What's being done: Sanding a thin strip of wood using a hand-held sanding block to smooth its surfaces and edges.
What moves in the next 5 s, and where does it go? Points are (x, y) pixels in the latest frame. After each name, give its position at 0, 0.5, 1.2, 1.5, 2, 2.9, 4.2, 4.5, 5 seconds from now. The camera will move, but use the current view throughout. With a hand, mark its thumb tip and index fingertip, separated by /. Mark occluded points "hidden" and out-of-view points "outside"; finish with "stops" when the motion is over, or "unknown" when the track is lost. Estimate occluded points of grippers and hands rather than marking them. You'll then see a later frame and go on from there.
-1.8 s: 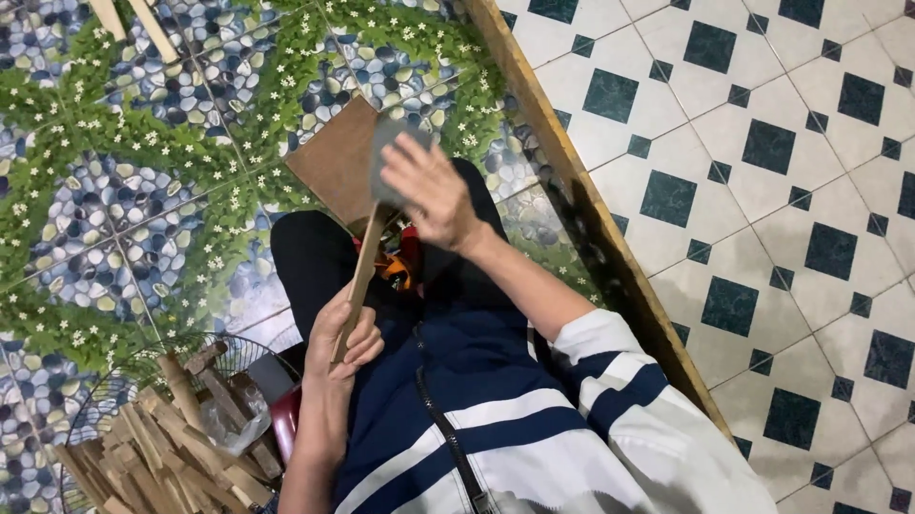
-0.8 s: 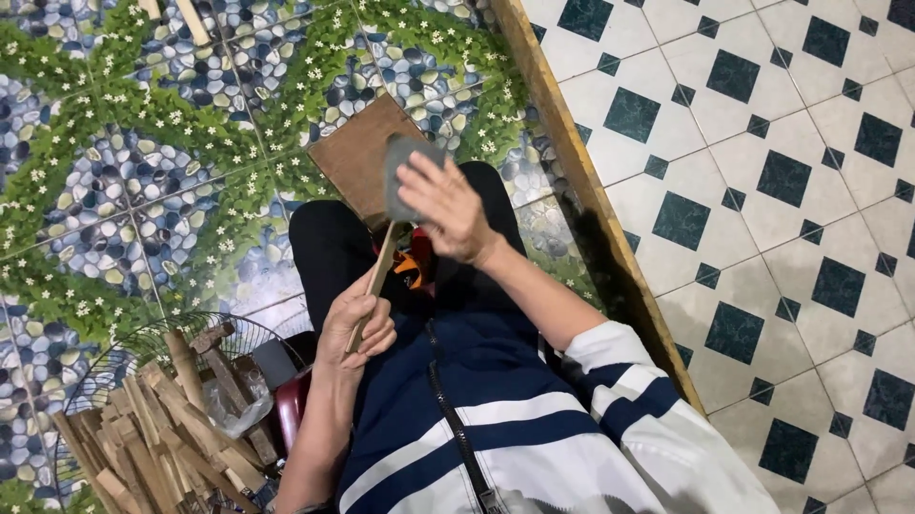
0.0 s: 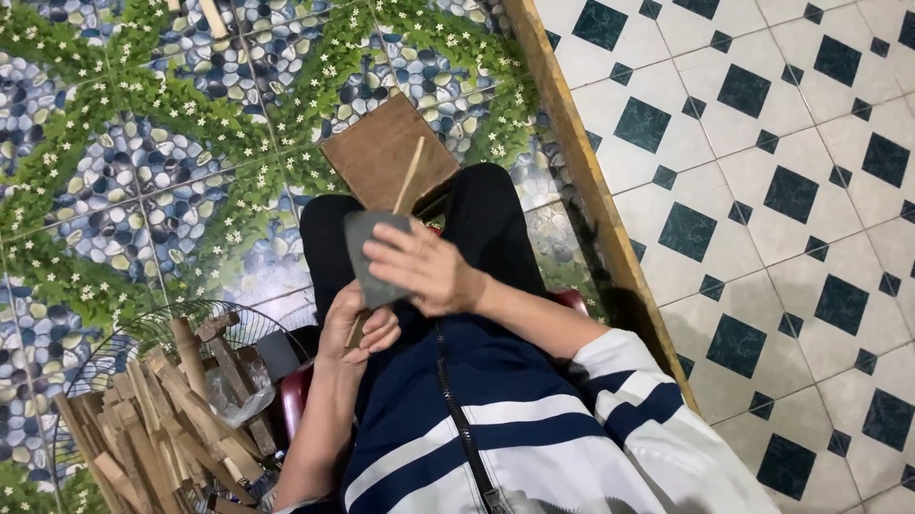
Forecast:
thin wooden strip: (386, 243) (407, 249) (390, 244) (401, 250) (388, 242) (392, 245) (380, 242) (390, 248) (404, 250)
gray sanding block: (380, 257) (475, 137) (394, 232) (433, 175) (399, 224) (448, 168) (389, 250) (401, 215) (478, 150)
left hand: (370, 291)/(394, 277) (387, 297)/(412, 258) (375, 287)/(403, 261) (384, 290)/(412, 264) (374, 283)/(401, 258) (381, 291)/(398, 247) (377, 294)/(387, 254) (385, 298)/(396, 256) (392, 310)/(400, 252)
right hand: (409, 301)/(368, 268) (464, 167)/(455, 140) (420, 273)/(379, 238) (438, 212)/(418, 179) (417, 268)/(383, 226) (450, 193)/(433, 164) (414, 282)/(375, 255) (416, 246)/(382, 229) (478, 158)/(467, 131)

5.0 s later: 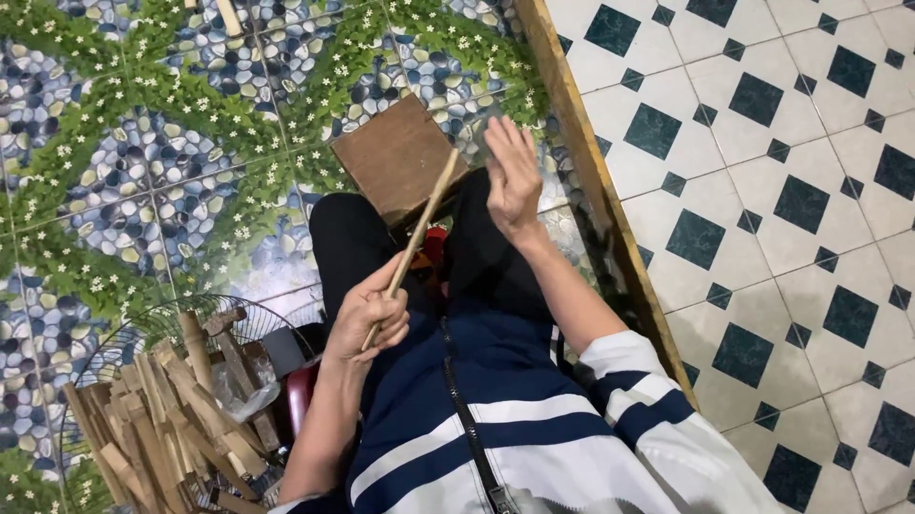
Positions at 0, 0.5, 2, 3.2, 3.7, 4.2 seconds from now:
thin wooden strip: (412, 248) (389, 239) (408, 250) (405, 249) (395, 242) (397, 250)
gray sanding block: (489, 151) (389, 248) (440, 178) (465, 167) (399, 233) (418, 195)
left hand: (399, 307)/(408, 250) (382, 290)/(396, 257) (400, 298)/(413, 249) (392, 295)/(414, 253) (387, 290)/(405, 251) (386, 287)/(407, 247)
right hand: (488, 159)/(479, 132) (415, 281)/(373, 261) (447, 203)/(423, 184) (471, 179)/(453, 158) (424, 257)/(384, 243) (416, 231)/(399, 204)

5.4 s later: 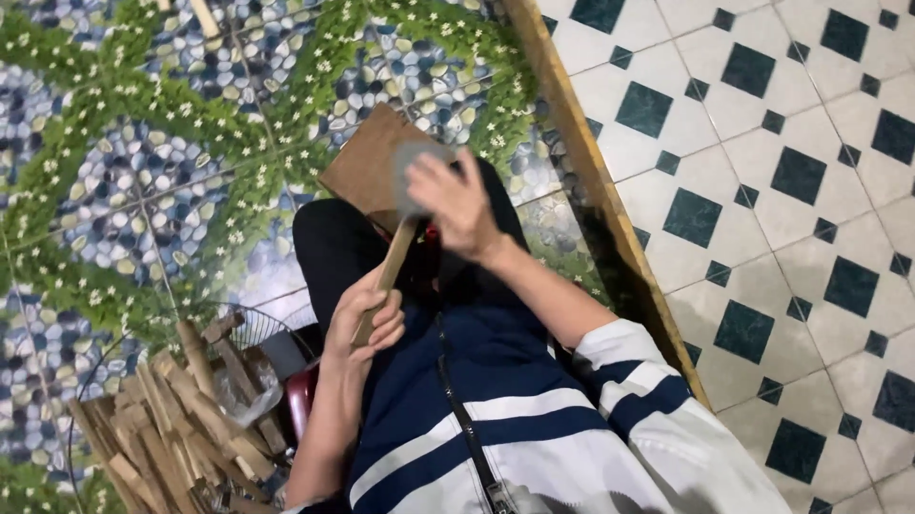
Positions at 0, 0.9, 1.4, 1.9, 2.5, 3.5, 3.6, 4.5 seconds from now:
thin wooden strip: (397, 251) (394, 261) (408, 209) (356, 231) (365, 241) (392, 252) (386, 252) (409, 261)
gray sanding block: (425, 178) (408, 221) (398, 246) (402, 249) (398, 244) (435, 189) (393, 256) (453, 166)
left hand: (387, 296)/(407, 256) (380, 301)/(404, 255) (414, 287)/(389, 258) (406, 279)/(385, 264) (388, 277)/(380, 256) (398, 290)/(404, 268) (391, 291)/(397, 271) (407, 304)/(412, 271)
right hand: (436, 207)/(406, 185) (437, 264)/(391, 227) (405, 249)/(414, 265) (403, 253)/(406, 265) (439, 294)/(385, 250) (444, 229)/(414, 196) (422, 303)/(376, 264) (453, 184)/(439, 164)

